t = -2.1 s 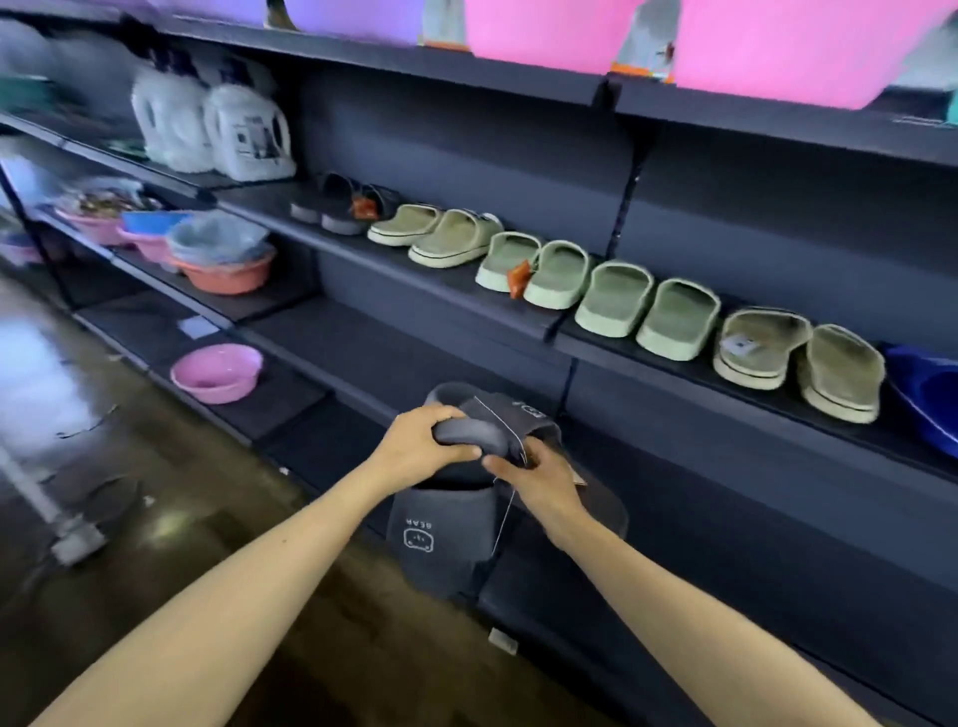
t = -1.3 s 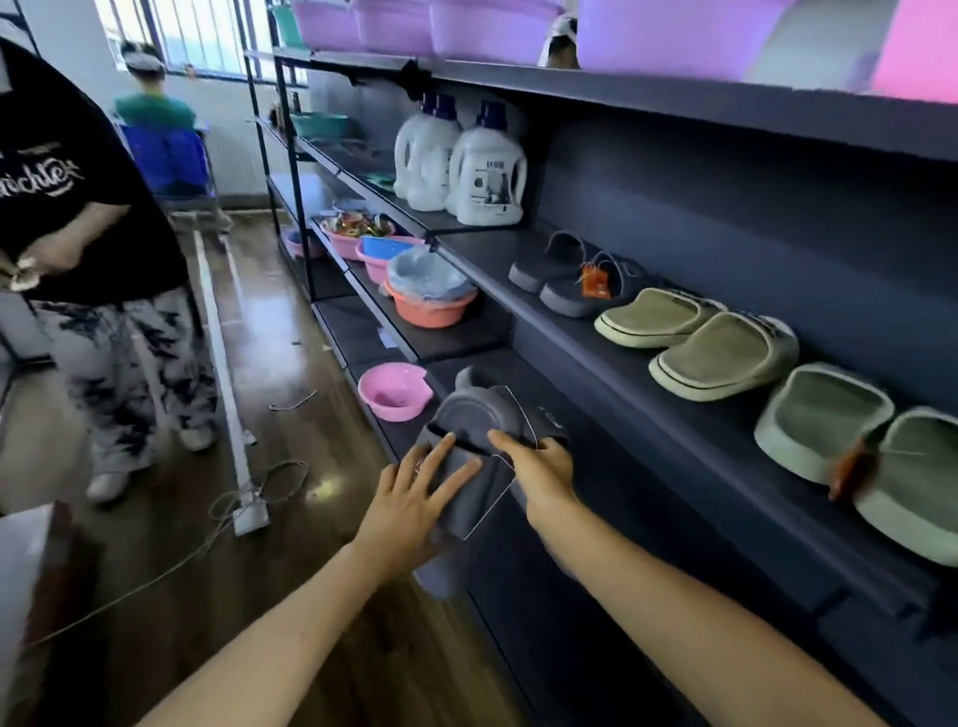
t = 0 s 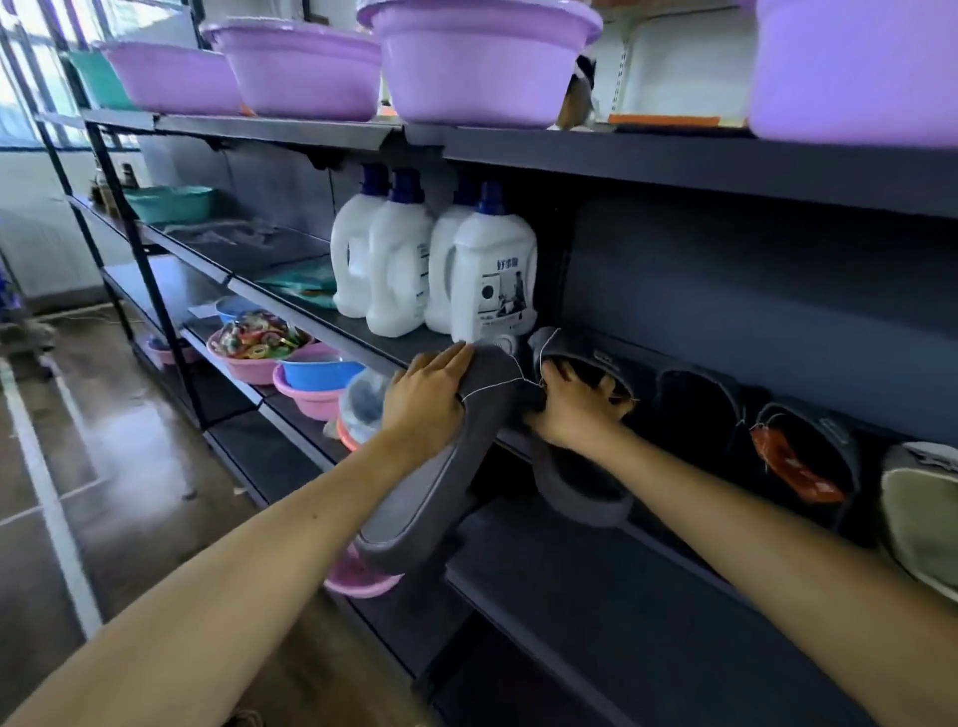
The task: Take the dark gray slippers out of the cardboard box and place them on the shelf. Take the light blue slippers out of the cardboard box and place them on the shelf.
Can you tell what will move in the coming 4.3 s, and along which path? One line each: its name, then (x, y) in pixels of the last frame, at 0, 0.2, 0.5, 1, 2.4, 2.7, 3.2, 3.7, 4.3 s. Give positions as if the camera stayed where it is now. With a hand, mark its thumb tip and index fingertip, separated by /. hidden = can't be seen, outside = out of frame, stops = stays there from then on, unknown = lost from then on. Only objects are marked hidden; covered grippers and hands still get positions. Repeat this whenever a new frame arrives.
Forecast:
pair of dark gray slippers: (494, 442) (520, 445) (559, 452) (578, 442) (588, 407) (588, 407) hidden hidden hidden
left hand: (454, 389)/(471, 332) (498, 372)/(518, 326) (548, 365)/(573, 338) (552, 342)/(575, 331) (661, 369)/(689, 357) outside unknown
right hand: (516, 405)/(542, 353) (552, 391)/(568, 356) (566, 387)/(576, 361) (576, 370)/(584, 357) (672, 409)/(670, 388) outside unknown

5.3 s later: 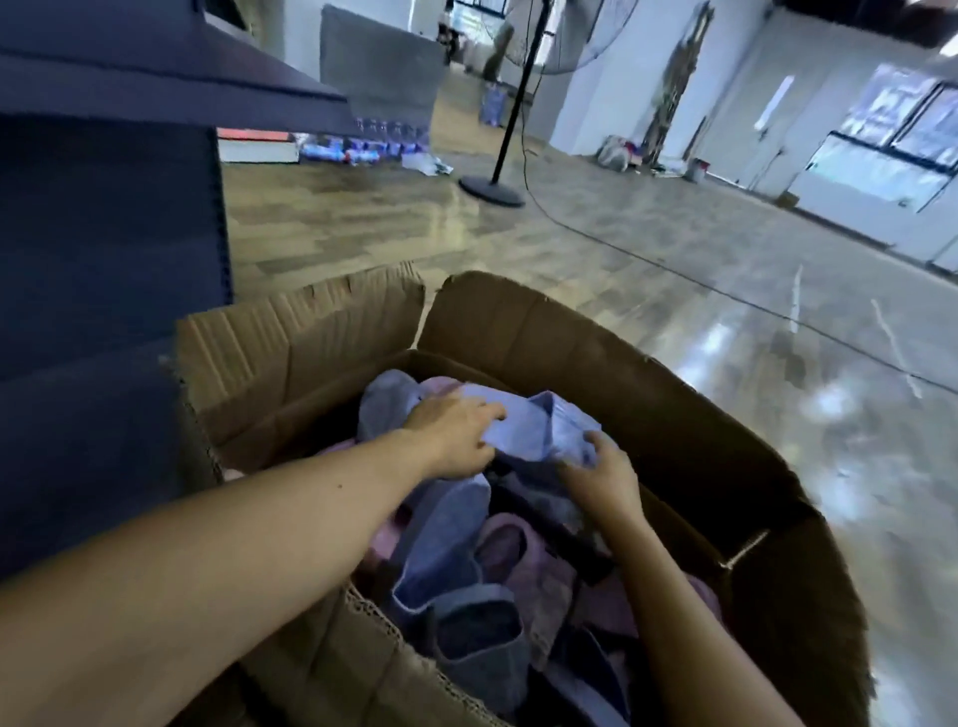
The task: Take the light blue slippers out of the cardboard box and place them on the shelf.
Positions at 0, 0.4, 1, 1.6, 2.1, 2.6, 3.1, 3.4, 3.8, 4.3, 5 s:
pair of light blue slippers: (524, 427) (539, 430) (550, 392) (543, 387) (525, 378) (513, 377) (518, 361) (548, 440) (430, 452) (458, 474) (502, 486)
left hand: (492, 438)/(505, 405) (515, 461)/(511, 425) (545, 435)/(533, 445) (548, 397)/(530, 396) (538, 403)/(522, 400) (529, 413)/(510, 410) (516, 371)/(507, 376) (510, 330)/(513, 356) (422, 318)/(424, 328) (499, 396)/(473, 377) (498, 462)/(469, 471)
right hand: (556, 455)/(585, 429) (532, 449)/(578, 429) (608, 394)/(605, 386) (520, 602)/(565, 546) (539, 570)/(542, 575) (549, 584)/(566, 584) (604, 452)/(588, 474) (657, 387)/(630, 401) (537, 468)/(542, 460) (512, 539)/(542, 471) (571, 504)/(577, 470)

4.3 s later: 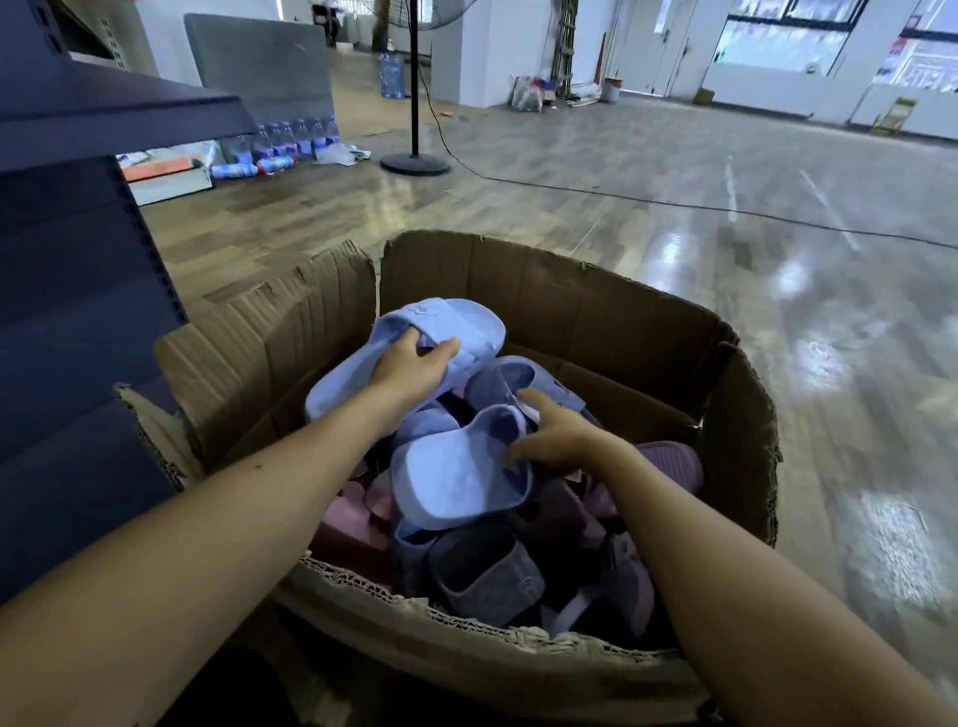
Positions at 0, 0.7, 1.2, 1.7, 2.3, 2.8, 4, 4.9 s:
pair of light blue slippers: (442, 412) (483, 411) (409, 257) outside outside outside outside outside
left hand: (456, 333)/(431, 327) (472, 391)/(451, 407) (382, 229)/(350, 203) outside outside outside outside (144, 175)/(160, 138)
right hand: (503, 451)/(516, 391) (546, 409)/(545, 382) (471, 287)/(444, 243) outside outside outside (72, 61)/(102, 52) (184, 279)/(184, 208)

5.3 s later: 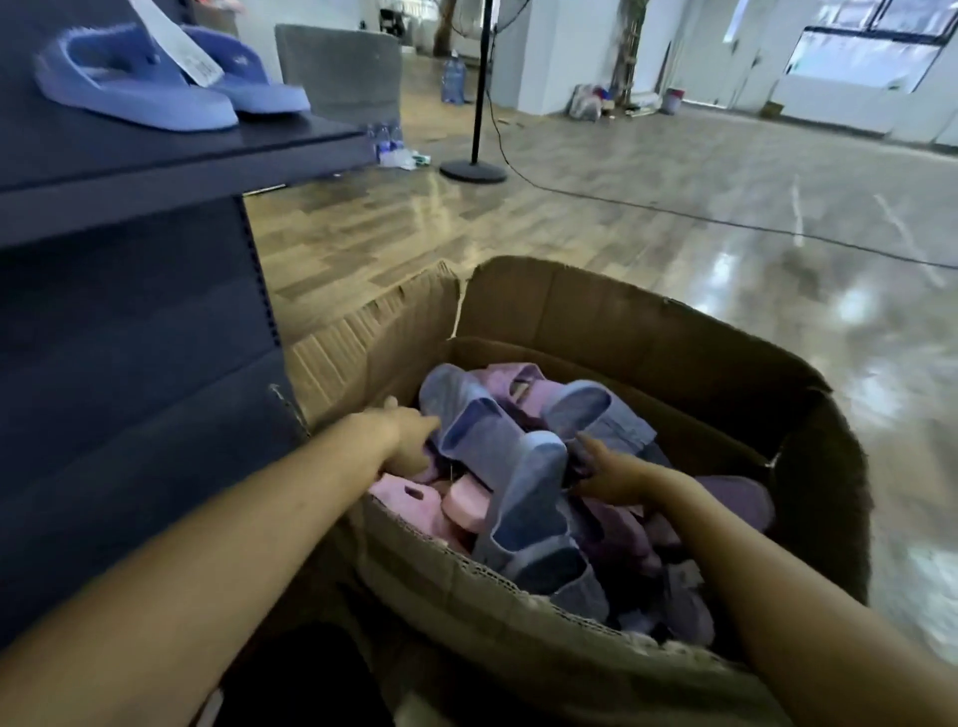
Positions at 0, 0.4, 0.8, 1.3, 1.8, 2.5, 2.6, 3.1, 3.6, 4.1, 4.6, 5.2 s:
pair of light blue slippers: (536, 525) (537, 526) (576, 476) (601, 439) (557, 403) (561, 400) (540, 404) (468, 381) (482, 374) (498, 414) (494, 402) (481, 409)
left hand: (430, 460)/(443, 430) (448, 480)/(458, 473) (484, 374)/(474, 343) (481, 487)/(466, 500) (559, 467)/(548, 452) (556, 453)/(548, 423) (542, 463)/(530, 438) (496, 385)/(478, 410) (508, 372)/(489, 384) (493, 375)/(474, 374) (489, 377)/(480, 353) (509, 387)/(480, 347)
right hand: (559, 488)/(562, 440) (525, 465)/(541, 435) (587, 375)/(609, 385) (640, 336)/(653, 339) (557, 340)/(574, 319) (573, 339)/(582, 322) (556, 349)/(558, 334) (570, 518)/(579, 535) (549, 572)/(565, 562) (597, 400)/(576, 392) (537, 437)/(550, 355) (509, 415)/(522, 348)

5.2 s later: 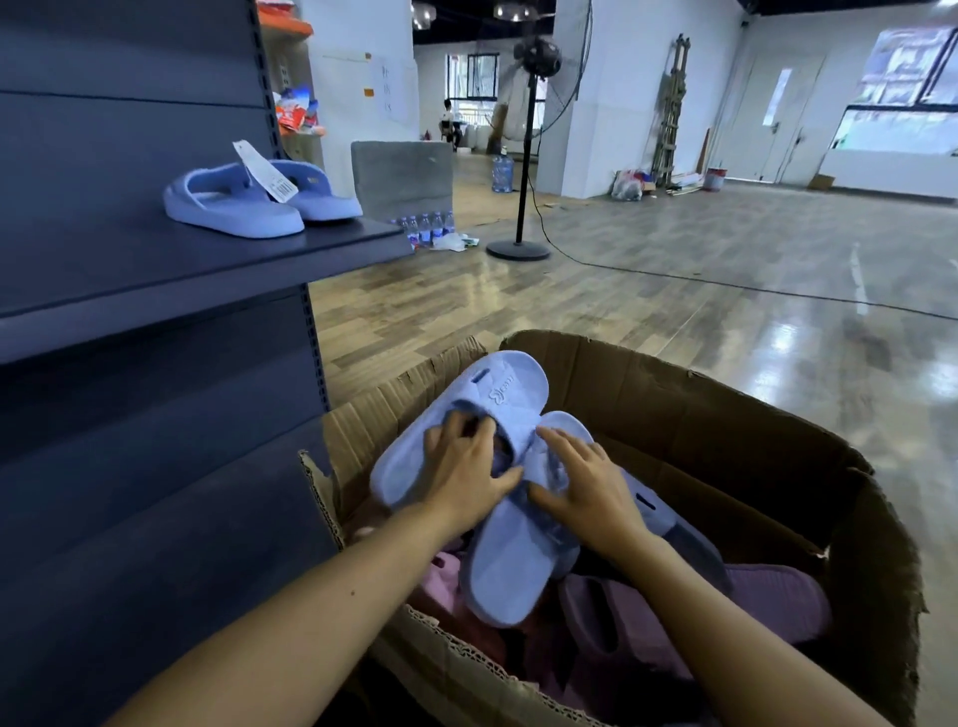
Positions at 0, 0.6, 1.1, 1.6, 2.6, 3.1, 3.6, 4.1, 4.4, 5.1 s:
pair of light blue slippers: (494, 472) (206, 291) (33, 291) (22, 265) (72, 214) stops
pair of light blue slippers: (659, 525) (659, 525) (659, 525) (659, 525) (659, 525) (659, 525) (659, 525) (562, 501) (554, 493) (588, 438)
left hand: (519, 451)/(494, 413) (163, 193)/(138, 211) outside outside (60, 196)/(81, 226) (143, 239)/(174, 234) (504, 452)/(501, 442) (518, 480)/(512, 475) (484, 490)/(485, 465) (519, 405)/(544, 373)
right hand: (520, 478)/(535, 414) (276, 239)/(261, 220) (61, 206)/(93, 201) outside/(50, 199) (116, 222)/(143, 199) (138, 294)/(176, 264) (588, 529)/(588, 498) (612, 532)/(618, 527) (603, 514)/(611, 503) (580, 468)/(611, 404)

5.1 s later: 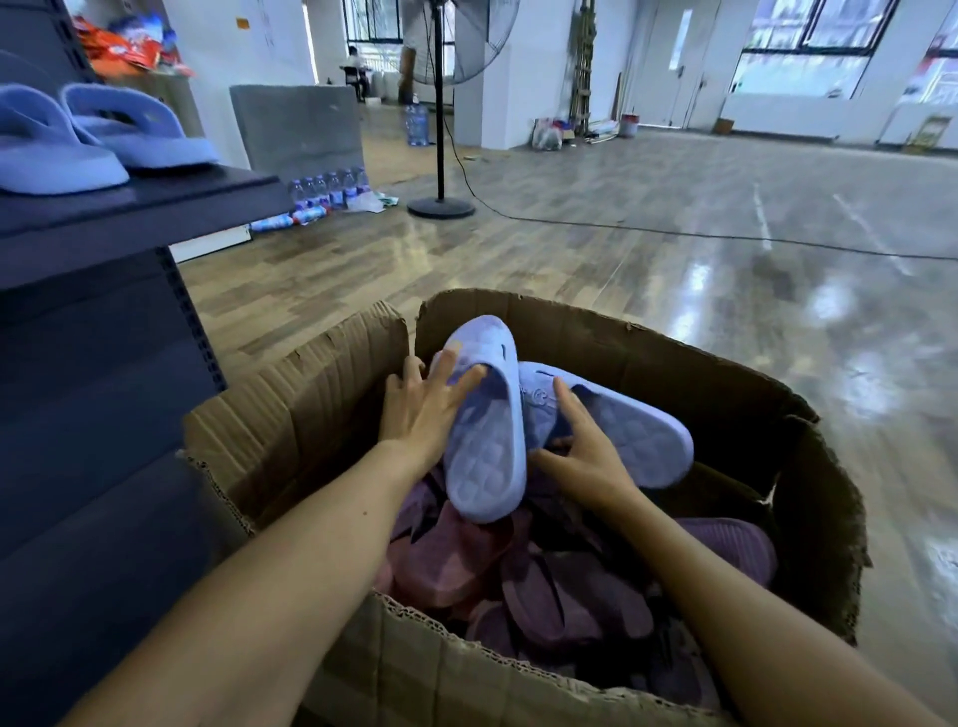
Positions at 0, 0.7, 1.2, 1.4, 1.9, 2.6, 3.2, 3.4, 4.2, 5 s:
pair of light blue slippers: (531, 420) (414, 441) outside hidden outside hidden hidden hidden hidden hidden
left hand: (449, 387)/(475, 347) (338, 369)/(318, 307) outside unknown
right hand: (525, 454)/(554, 374) (505, 440)/(491, 379) outside unknown

